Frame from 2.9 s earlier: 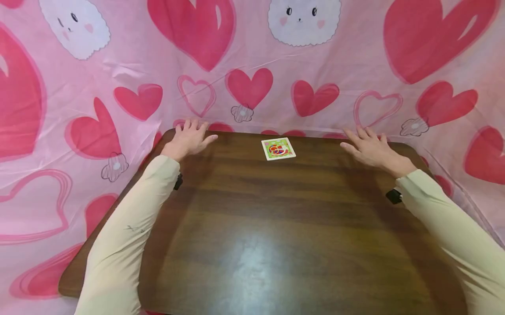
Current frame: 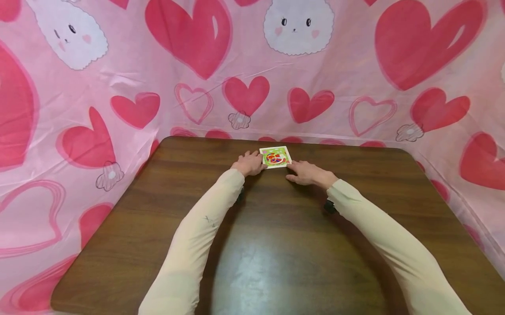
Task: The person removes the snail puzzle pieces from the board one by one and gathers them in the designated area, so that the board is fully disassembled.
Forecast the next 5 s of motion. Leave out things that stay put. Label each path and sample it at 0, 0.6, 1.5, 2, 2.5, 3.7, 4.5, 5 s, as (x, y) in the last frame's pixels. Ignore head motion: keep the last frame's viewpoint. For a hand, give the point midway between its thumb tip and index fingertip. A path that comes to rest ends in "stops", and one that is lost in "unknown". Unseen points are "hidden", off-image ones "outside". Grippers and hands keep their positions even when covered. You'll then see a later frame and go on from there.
snail puzzle board: (275, 157) (276, 162) (278, 177) (281, 188) stops
left hand: (264, 162) (265, 166) (265, 182) (267, 193) stops
right hand: (287, 172) (288, 178) (291, 184) (294, 191) (294, 193) (285, 184) (274, 182) (273, 184)

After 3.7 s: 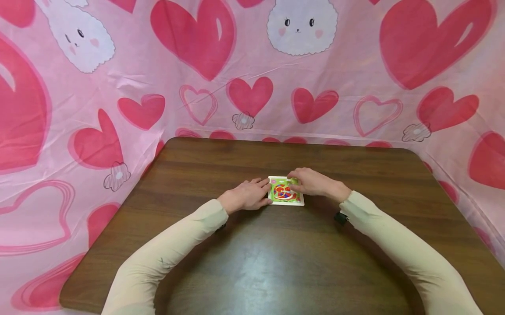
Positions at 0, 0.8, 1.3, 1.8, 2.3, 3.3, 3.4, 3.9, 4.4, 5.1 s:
right hand: (289, 185) (278, 183) (277, 184) (277, 185) (276, 184) (276, 183) (276, 182) (277, 182) (277, 182) (280, 178)

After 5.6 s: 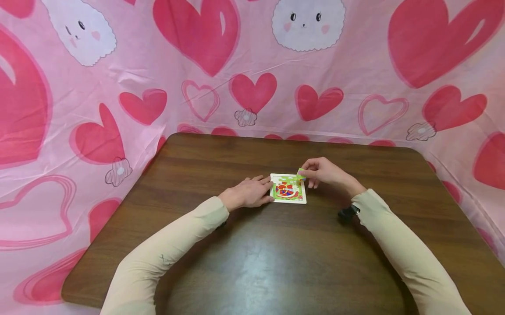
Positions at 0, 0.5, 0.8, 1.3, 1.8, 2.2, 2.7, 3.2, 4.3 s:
green and pink puzzle piece: (301, 173) (316, 177) (323, 179) (326, 181) stops
right hand: (301, 175) (316, 177) (324, 179) (327, 182) (327, 180) (322, 176) (307, 174) (297, 176) (287, 183)

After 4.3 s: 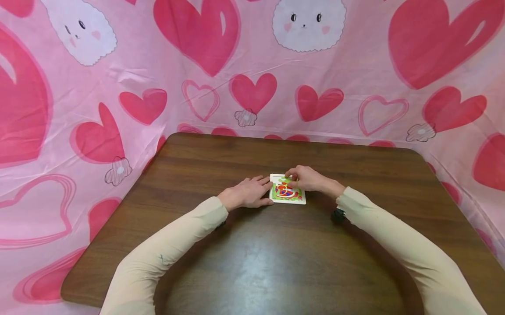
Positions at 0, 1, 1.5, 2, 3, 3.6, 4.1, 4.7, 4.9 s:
green edge puzzle piece: (286, 180) (286, 179) (286, 178) (287, 177) (312, 170) (330, 175) (336, 181) (340, 183) (341, 184)
right hand: (287, 183) (287, 181) (287, 180) (287, 182) (315, 174) (332, 176) (339, 181) (343, 183) (342, 184)

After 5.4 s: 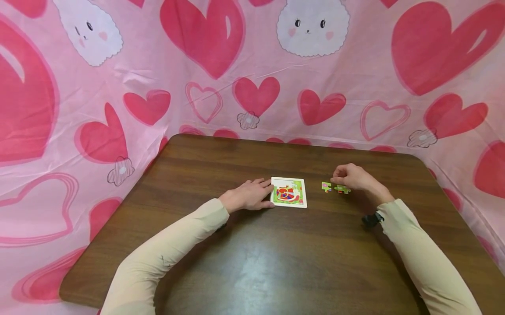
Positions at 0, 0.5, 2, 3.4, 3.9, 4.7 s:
green corner puzzle piece: (297, 185) (297, 185) (297, 185) (299, 182) (302, 180) (327, 184)
right hand: (335, 182) (321, 182) (298, 187) (298, 183) (301, 181) (329, 182)

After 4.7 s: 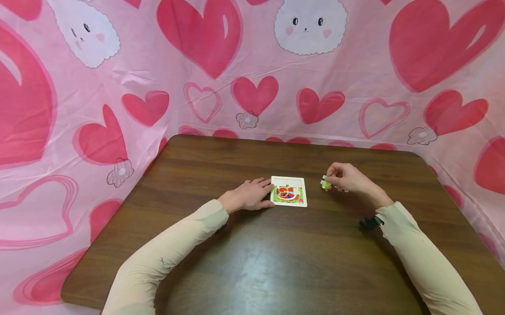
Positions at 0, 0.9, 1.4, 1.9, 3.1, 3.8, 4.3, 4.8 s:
green corner puzzle piece: (327, 182) (350, 184) (356, 190) stops
right hand: (329, 180) (353, 183) (358, 188) (360, 188) (350, 179) (332, 180) (311, 185) (294, 189)

